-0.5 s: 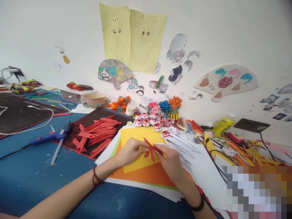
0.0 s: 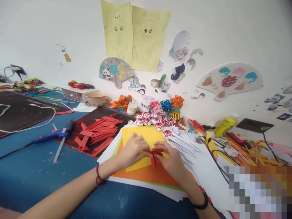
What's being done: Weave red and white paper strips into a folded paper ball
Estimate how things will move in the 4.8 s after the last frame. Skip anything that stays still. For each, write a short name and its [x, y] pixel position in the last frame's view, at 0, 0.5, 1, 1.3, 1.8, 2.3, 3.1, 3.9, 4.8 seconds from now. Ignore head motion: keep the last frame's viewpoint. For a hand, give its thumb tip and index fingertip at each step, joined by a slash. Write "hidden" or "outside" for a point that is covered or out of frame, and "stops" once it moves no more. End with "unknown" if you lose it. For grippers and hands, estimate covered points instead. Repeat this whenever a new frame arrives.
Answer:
red and white woven paper piece: [155, 155] [154, 155] [156, 152] [156, 153] [157, 155] [150, 153] [151, 151] [153, 159] [152, 147]
left hand: [154, 154]/[149, 152] [153, 153]/[150, 156] [149, 149]/[151, 152] [145, 149]/[152, 153] [147, 150]/[152, 154] [147, 148]/[149, 152] [149, 152]/[146, 151] [151, 159]/[147, 163] [153, 154]/[148, 152]
right hand: [156, 153]/[153, 147] [149, 160]/[149, 146] [154, 152]/[152, 150] [154, 153]/[152, 152] [154, 153]/[153, 157] [154, 154]/[151, 150] [155, 152]/[152, 151] [159, 156]/[157, 165] [161, 146]/[155, 139]

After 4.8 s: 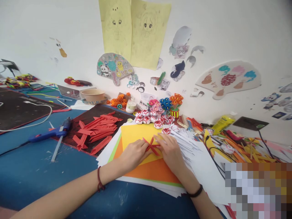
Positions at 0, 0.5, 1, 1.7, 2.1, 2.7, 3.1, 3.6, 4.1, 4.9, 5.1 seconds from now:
left hand: [152, 152]/[147, 151] [149, 161]/[148, 149] [152, 154]/[149, 153] [151, 152]/[154, 150] [151, 152]/[152, 151] [151, 153]/[151, 151] [151, 152]/[151, 151] [150, 150]/[146, 155] [152, 157]/[145, 161] [151, 149]/[146, 152] [152, 151]/[147, 153]
right hand: [160, 145]/[154, 138] [156, 155]/[153, 147] [156, 150]/[152, 148] [153, 152]/[154, 150] [155, 153]/[152, 150] [157, 150]/[153, 147] [156, 150]/[153, 147] [155, 152]/[151, 152] [157, 154]/[154, 163] [154, 148]/[154, 149] [157, 149]/[155, 154]

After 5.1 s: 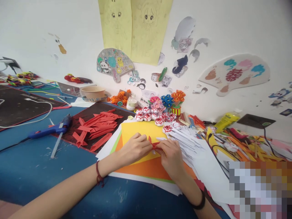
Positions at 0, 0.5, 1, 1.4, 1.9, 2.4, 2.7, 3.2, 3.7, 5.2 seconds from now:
left hand: [152, 148]/[147, 151] [154, 151]/[153, 152] [154, 146]/[152, 148] [156, 152]/[155, 154] [153, 143]/[152, 145] [152, 142]/[149, 146] [149, 141]/[148, 145] [144, 139]/[148, 138] [150, 153]/[153, 147] [152, 147]/[154, 144]
right hand: [158, 146]/[156, 151] [162, 151]/[158, 152] [158, 143]/[157, 150] [155, 147]/[158, 154] [154, 146]/[157, 147] [153, 149]/[152, 151] [153, 150]/[151, 154] [155, 146]/[153, 150] [159, 142]/[158, 147] [156, 146]/[156, 146]

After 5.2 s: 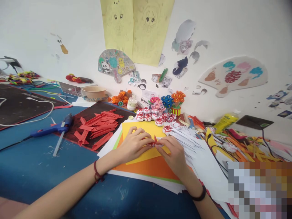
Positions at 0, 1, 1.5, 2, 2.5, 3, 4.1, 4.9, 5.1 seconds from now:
left hand: [152, 146]/[154, 143] [154, 146]/[155, 143] [152, 145]/[154, 144] [150, 147]/[151, 148] [150, 150]/[149, 151] [147, 146]/[150, 149] [147, 148]/[149, 148] [151, 143]/[150, 145] [151, 141]/[150, 144]
right hand: [157, 145]/[157, 145] [160, 146]/[157, 148] [158, 147]/[154, 149] [156, 149]/[151, 148] [152, 152]/[152, 155] [153, 148]/[151, 147] [157, 150]/[150, 152] [156, 144]/[157, 142] [154, 147]/[155, 147]

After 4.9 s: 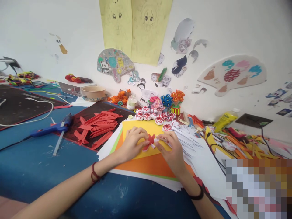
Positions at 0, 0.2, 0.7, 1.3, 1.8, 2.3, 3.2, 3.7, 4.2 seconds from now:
left hand: [150, 141]/[149, 144] [150, 139]/[149, 142] [149, 137]/[147, 141] [148, 136]/[146, 139] [148, 139]/[142, 134] [143, 140]/[145, 139] [151, 145]/[151, 141] [151, 145]/[152, 142] [148, 144]/[153, 141]
right hand: [155, 142]/[156, 141] [153, 145]/[154, 146] [155, 148]/[152, 152] [154, 148]/[153, 153] [152, 150]/[150, 152] [157, 143]/[156, 147] [154, 144]/[156, 142] [156, 144]/[154, 142] [156, 145]/[153, 146]

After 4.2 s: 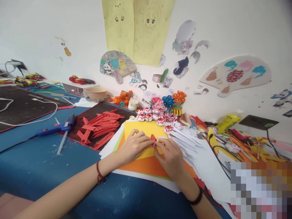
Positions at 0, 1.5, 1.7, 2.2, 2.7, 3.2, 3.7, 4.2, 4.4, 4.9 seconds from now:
red and white woven paper piece: [154, 140] [152, 139] [152, 140] [152, 140] [151, 141] [153, 141] [153, 146] [154, 144] [155, 142] [151, 143]
left hand: [150, 145]/[154, 142] [152, 147]/[149, 148] [152, 148]/[149, 149] [151, 146]/[147, 149] [149, 147]/[150, 149] [151, 144]/[150, 143] [150, 146]/[151, 149] [151, 141]/[151, 144] stops
right hand: [158, 145]/[155, 146] [155, 146]/[153, 150] [155, 147]/[153, 151] [154, 147]/[153, 152] [154, 149]/[153, 152] [157, 145]/[154, 145] [156, 147]/[154, 150] [153, 148]/[159, 148] [155, 148]/[157, 149] [156, 148]/[153, 148]

